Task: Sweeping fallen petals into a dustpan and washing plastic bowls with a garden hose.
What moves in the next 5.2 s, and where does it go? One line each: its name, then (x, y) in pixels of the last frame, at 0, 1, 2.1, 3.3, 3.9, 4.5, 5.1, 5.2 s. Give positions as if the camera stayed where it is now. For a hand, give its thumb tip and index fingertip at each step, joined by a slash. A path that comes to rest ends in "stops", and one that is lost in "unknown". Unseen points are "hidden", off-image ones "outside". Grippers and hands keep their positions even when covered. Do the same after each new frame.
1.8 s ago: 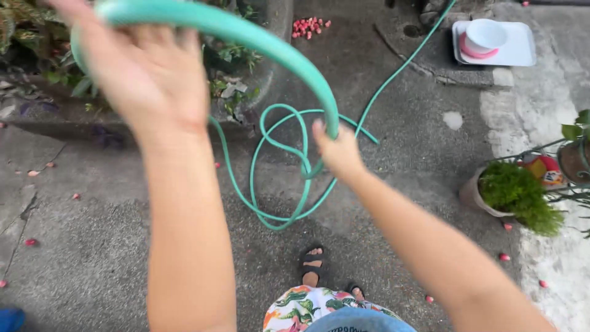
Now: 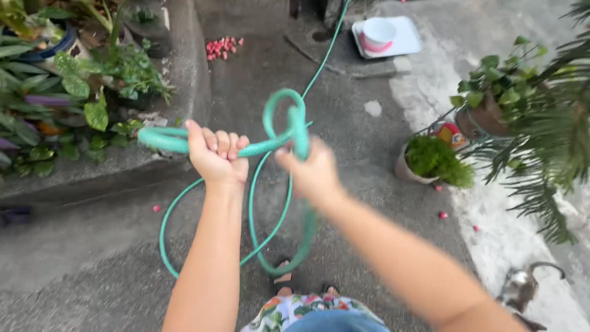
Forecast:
green garden hose: (277, 143) (165, 72) (241, 115) (152, 47) (262, 93) (183, 122) (270, 171) (268, 164)
left hand: (177, 122)/(203, 147) (87, 142)/(79, 158) (68, 157)/(78, 183) (312, 199)/(309, 186) (57, 48)/(122, 79) (265, 98)/(273, 99) (189, 191)/(200, 195) (172, 190)/(182, 195)
right hand: (273, 156)/(279, 146) outside/(340, 13) unknown

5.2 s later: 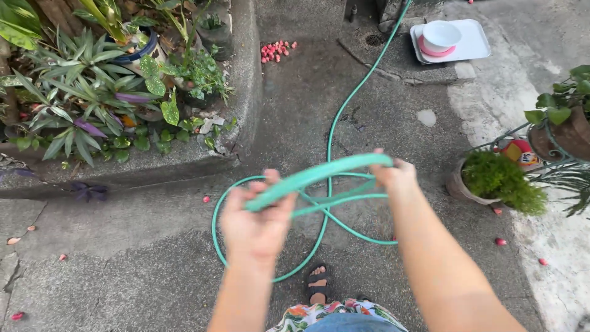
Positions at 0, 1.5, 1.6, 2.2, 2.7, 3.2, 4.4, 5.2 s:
green garden hose: (323, 172) (361, 118) (388, 117) (472, 72) (434, 19) outside outside outside
left hand: (236, 191)/(247, 198) (365, 148)/(356, 139) (381, 157)/(375, 144) (426, 22)/(420, 37) outside outside outside outside/(426, 10)
right hand: (396, 160)/(385, 154) (417, 81)/(392, 99) (436, 52)/(401, 75) (472, 6)/(466, 20) (429, 54)/(431, 57) outside outside outside

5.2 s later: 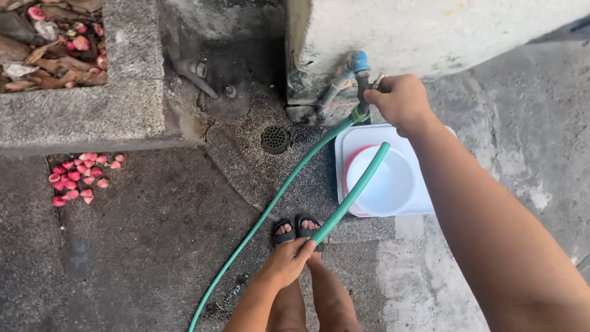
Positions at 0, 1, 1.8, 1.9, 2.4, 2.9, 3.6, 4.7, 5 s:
green garden hose: (334, 221) (340, 228) (351, 229) (354, 223) (361, 190) (395, 166) (394, 172) (385, 173) (385, 178)
left hand: (311, 241)/(316, 249) (311, 252)/(305, 266) (322, 246)/(321, 253) (325, 241)/(326, 241) (348, 199)/(344, 198) (393, 173)/(385, 180) (389, 179)/(377, 189) (379, 180)/(366, 190) (379, 185)/(369, 193)
right hand: (372, 96)/(381, 102) (424, 134)/(413, 137) (433, 148)/(421, 149) (432, 145)/(421, 145) (446, 102)/(423, 106) (460, 111)/(432, 109) (444, 132)/(419, 130) (371, 89)/(385, 98) (425, 146)/(421, 148)

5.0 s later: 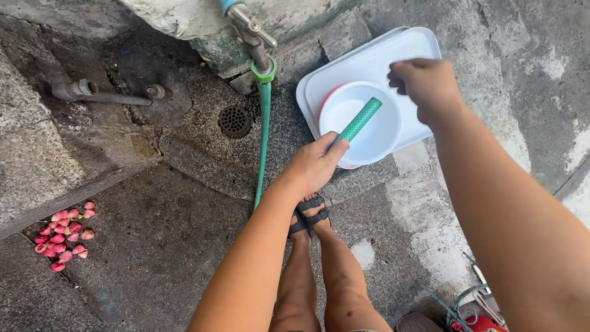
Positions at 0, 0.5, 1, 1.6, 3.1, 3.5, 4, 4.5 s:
green garden hose: (352, 129) (365, 141) (390, 154) (378, 196) (397, 116) (359, 189) (354, 201) (365, 213)
left hand: (345, 142)/(341, 152) (358, 152)/(357, 160) (386, 162)/(374, 171) (372, 109)/(376, 102) (400, 113)/(380, 123) (385, 84)/(384, 83) (372, 77)/(365, 90) (350, 105)/(356, 98)
right hand: (393, 66)/(390, 70) (383, 87)/(383, 86) (439, 74)/(409, 99) (408, 119)/(384, 124) (424, 100)/(402, 91) (385, 126)/(385, 102) (368, 141)/(369, 122) (376, 144)/(368, 130)

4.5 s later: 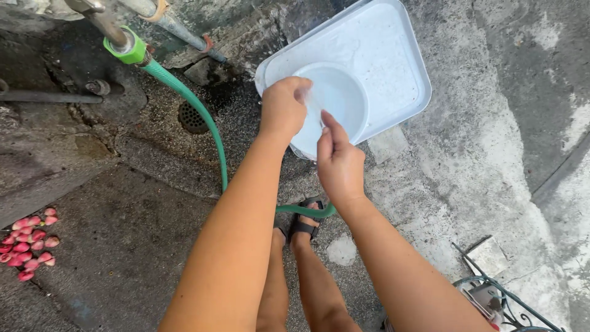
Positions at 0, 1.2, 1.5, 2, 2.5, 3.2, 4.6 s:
green garden hose: (313, 212) (340, 232) (344, 221) (360, 227) (345, 226) (334, 216) (345, 234)
white plastic bowl: (330, 103) (322, 109) (329, 105) (382, 92) (388, 95) stops
translucent pink plastic bowl: hidden hidden hidden (314, 103) (314, 103) (314, 103) (305, 67)
left hand: (303, 92)/(309, 84) (302, 146)/(288, 144) (309, 139)/(300, 135) (353, 113)/(346, 107) (304, 126)/(291, 123) (296, 123)/(288, 126) (299, 102)/(279, 101)
right hand: (322, 135)/(315, 118) (321, 155)/(318, 149) (331, 154)/(329, 148) (350, 147)/(346, 144) (317, 151)/(315, 148) (309, 151)/(308, 144) (333, 150)/(335, 147)

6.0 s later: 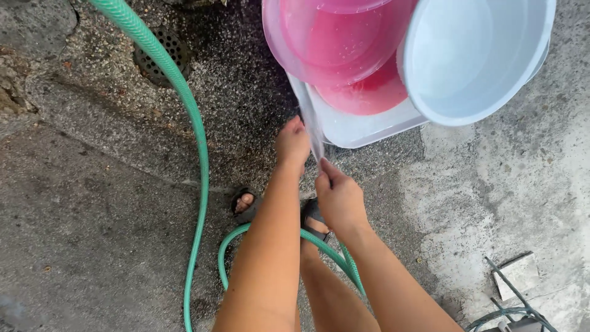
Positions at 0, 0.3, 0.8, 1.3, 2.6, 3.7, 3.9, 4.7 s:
green garden hose: (341, 263) (360, 276) (370, 288) (381, 276) (445, 40) (290, 230) (294, 226) (323, 217)
left hand: (306, 125)/(304, 118) (323, 130)/(319, 121) (331, 127)/(320, 119) (348, 107)/(336, 103) (397, 64)/(388, 31) unknown
right hand: (320, 176)/(319, 162) (331, 177)/(329, 164) (374, 176)/(372, 171) (364, 157)/(361, 143) outside outside outside (528, 4)/outside

